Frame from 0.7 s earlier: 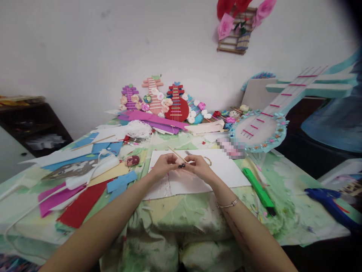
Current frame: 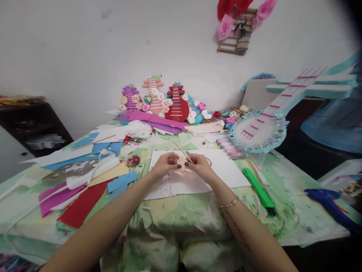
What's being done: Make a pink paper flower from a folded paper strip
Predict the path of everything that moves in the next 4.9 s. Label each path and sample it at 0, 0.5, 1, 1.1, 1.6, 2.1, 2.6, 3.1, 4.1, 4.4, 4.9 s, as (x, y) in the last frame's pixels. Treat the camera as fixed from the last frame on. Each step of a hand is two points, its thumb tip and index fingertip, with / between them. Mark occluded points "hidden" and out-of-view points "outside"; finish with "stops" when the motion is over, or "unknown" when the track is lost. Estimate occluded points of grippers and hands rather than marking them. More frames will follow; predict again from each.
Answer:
thin wooden skewer: (183, 152) (182, 155) (183, 154) (183, 154) (202, 148) (204, 140) (189, 160) (195, 161) stops
left hand: (183, 166)/(179, 160) (183, 164)/(179, 159) (183, 163)/(182, 161) (183, 163)/(183, 162) (181, 160)/(180, 162) (179, 161)/(180, 162) (178, 164)/(182, 161) (179, 159)/(178, 163) (182, 163)/(182, 161) stops
right hand: (185, 164)/(187, 165) (183, 166)/(185, 166) (182, 165)/(184, 165) (183, 163)/(184, 165) (202, 150)/(200, 143) (203, 150)/(199, 148) (192, 161)/(189, 161) (189, 161)/(187, 162) (188, 159)/(190, 164) (184, 161)/(190, 166) (185, 161)/(191, 168)

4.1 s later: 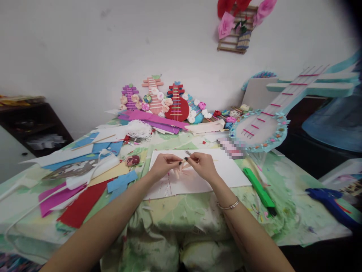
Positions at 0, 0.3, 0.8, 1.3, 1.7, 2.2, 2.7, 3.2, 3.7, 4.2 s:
thin wooden skewer: (191, 160) (191, 160) (192, 161) (192, 161) (191, 161) (191, 162) (197, 159) (196, 151) (199, 154) (199, 153)
left hand: (182, 163)/(182, 161) (183, 163)/(183, 159) (182, 165)/(183, 163) (184, 166)/(183, 165) (183, 166)/(181, 165) (182, 164)/(182, 165) (179, 160)/(179, 161) (178, 157)/(179, 159) (181, 158)/(182, 161) (181, 160)/(182, 160)
right hand: (188, 158)/(190, 163) (184, 160)/(190, 166) (185, 161)/(191, 168) (183, 161)/(191, 166) (184, 163)/(191, 165) (184, 162)/(192, 164) (190, 158)/(190, 156) (184, 160)/(182, 158) (184, 161)/(185, 161) (187, 157)/(187, 157)

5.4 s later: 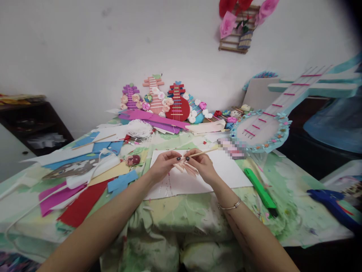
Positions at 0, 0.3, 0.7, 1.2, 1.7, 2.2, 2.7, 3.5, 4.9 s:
pale pink folded paper strip: (184, 166) (184, 166) (184, 168) (184, 170) (184, 164) (184, 164) (185, 163) (184, 166) (184, 174)
thin wooden skewer: (201, 153) (201, 150) (200, 151) (195, 150) (190, 145) (188, 146) (188, 145) (193, 146) (202, 152)
left hand: (181, 159)/(181, 158) (182, 161)/(181, 158) (184, 162)/(184, 162) (184, 168)/(184, 165) (183, 162)/(183, 158) (183, 161)/(182, 157) (183, 162)/(182, 158) (184, 164)/(183, 162) (186, 170)/(185, 168)
right hand: (188, 159)/(187, 158) (189, 157)/(186, 157) (188, 158)/(186, 161) (184, 163)/(185, 162) (189, 159)/(188, 158) (191, 162)/(189, 158) (192, 162)/(191, 159) (189, 163)/(186, 161) (185, 169)/(188, 169)

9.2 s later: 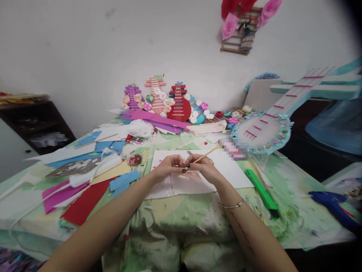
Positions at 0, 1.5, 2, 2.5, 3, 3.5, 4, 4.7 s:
thin wooden skewer: (203, 156) (197, 148) (185, 151) (182, 155) (185, 152) (186, 152) (193, 146) (193, 154)
left hand: (187, 171)/(181, 166) (186, 171)/(182, 167) (186, 165)/(185, 163) (187, 171)/(185, 168) (187, 168)/(179, 166) (186, 166)/(181, 164) (185, 163)/(183, 165) (184, 162)/(183, 163)
right hand: (190, 167)/(187, 165) (196, 157)/(195, 157) (188, 166)/(191, 167) (188, 169)/(191, 169) (188, 170)/(190, 166) (189, 170)/(191, 166) (195, 154)/(192, 153) (196, 158)/(193, 155)

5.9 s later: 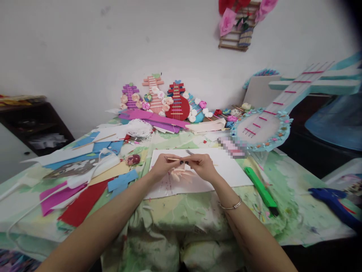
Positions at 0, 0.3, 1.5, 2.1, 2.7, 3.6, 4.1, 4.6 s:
right hand: (190, 162)/(181, 159) (186, 161)/(186, 162) (185, 162)/(189, 164) (185, 162)/(190, 165) (185, 165)/(189, 168) (188, 166)/(189, 168) (188, 164)/(188, 167) (189, 164)/(192, 171)

